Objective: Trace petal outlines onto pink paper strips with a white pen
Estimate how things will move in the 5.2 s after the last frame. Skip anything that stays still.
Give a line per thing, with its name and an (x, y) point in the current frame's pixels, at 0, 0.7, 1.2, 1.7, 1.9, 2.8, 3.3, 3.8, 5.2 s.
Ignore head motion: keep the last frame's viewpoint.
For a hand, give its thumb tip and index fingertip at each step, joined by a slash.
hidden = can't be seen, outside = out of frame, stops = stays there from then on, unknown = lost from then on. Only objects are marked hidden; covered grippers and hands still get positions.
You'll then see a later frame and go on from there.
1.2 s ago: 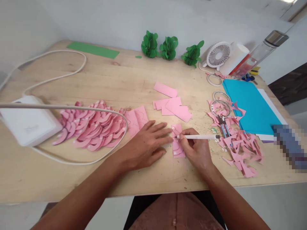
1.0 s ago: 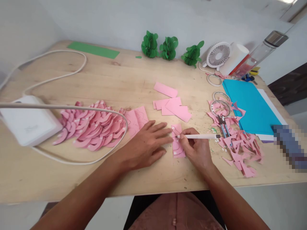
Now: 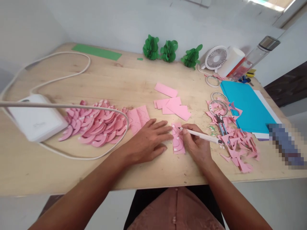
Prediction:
white pen: (200, 135) (196, 162) (195, 163) (196, 164) (196, 163) (197, 148) (195, 149) stops
left hand: (164, 145)/(175, 140) (167, 146)/(175, 142) (170, 146)/(174, 142) (172, 145)/(174, 142) stops
right hand: (184, 131)/(181, 129) (184, 149)/(177, 142) (184, 149)/(178, 142) (185, 149)/(178, 142) (185, 149)/(178, 142) (181, 145)/(179, 143) (180, 145)/(177, 145) stops

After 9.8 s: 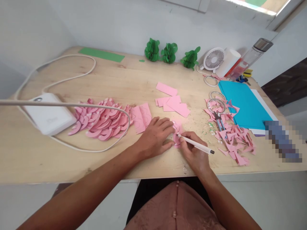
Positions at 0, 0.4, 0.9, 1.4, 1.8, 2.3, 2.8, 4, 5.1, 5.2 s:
white pen: (195, 144) (196, 144) (197, 145) (197, 145) (198, 146) (198, 147) stops
right hand: (183, 139)/(180, 139) (183, 139)/(180, 140) (183, 140)/(181, 140) (183, 140)/(181, 140) (184, 140)/(182, 141) (185, 141)/(182, 141) (185, 142)/(183, 142) (185, 143)/(183, 144) stops

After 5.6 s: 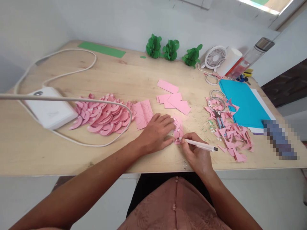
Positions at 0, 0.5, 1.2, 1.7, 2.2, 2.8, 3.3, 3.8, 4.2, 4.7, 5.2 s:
white pen: (198, 144) (197, 142) (196, 141) (201, 145) (196, 153) (195, 153) (197, 152) (194, 150) (191, 151) (190, 150) (186, 151)
right hand: (183, 140)/(181, 142) (182, 139)/(180, 141) (181, 139)/(179, 140) (185, 139)/(182, 137) (185, 142)/(179, 135) (184, 141)/(180, 135) (186, 141)/(180, 135) (187, 139)/(183, 130) (187, 141)/(181, 130) (186, 140)/(180, 130) (184, 142)/(178, 130)

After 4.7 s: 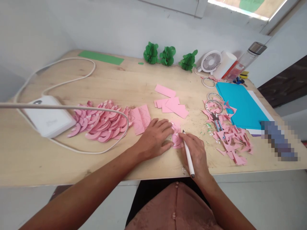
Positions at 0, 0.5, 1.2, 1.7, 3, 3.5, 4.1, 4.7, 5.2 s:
white pen: (188, 155) (185, 155) (186, 154) (189, 154) (197, 155) (201, 154) stops
pink petal template: (176, 135) (176, 135) (176, 135) (176, 134) (183, 131) (187, 130) (187, 131) stops
left hand: (171, 141)/(174, 136) (171, 142)/(174, 135) (170, 141)/(173, 136) (171, 141)/(174, 136) (171, 138)/(172, 135) (173, 142)/(174, 137) (175, 147)/(177, 139) (179, 145)/(177, 146) (175, 139)/(172, 143)
right hand: (184, 144)/(178, 134) (182, 146)/(176, 135) (181, 144)/(178, 134) (183, 144)/(178, 135) (190, 143)/(185, 134) (193, 142)/(190, 132) (193, 142)/(191, 132) stops

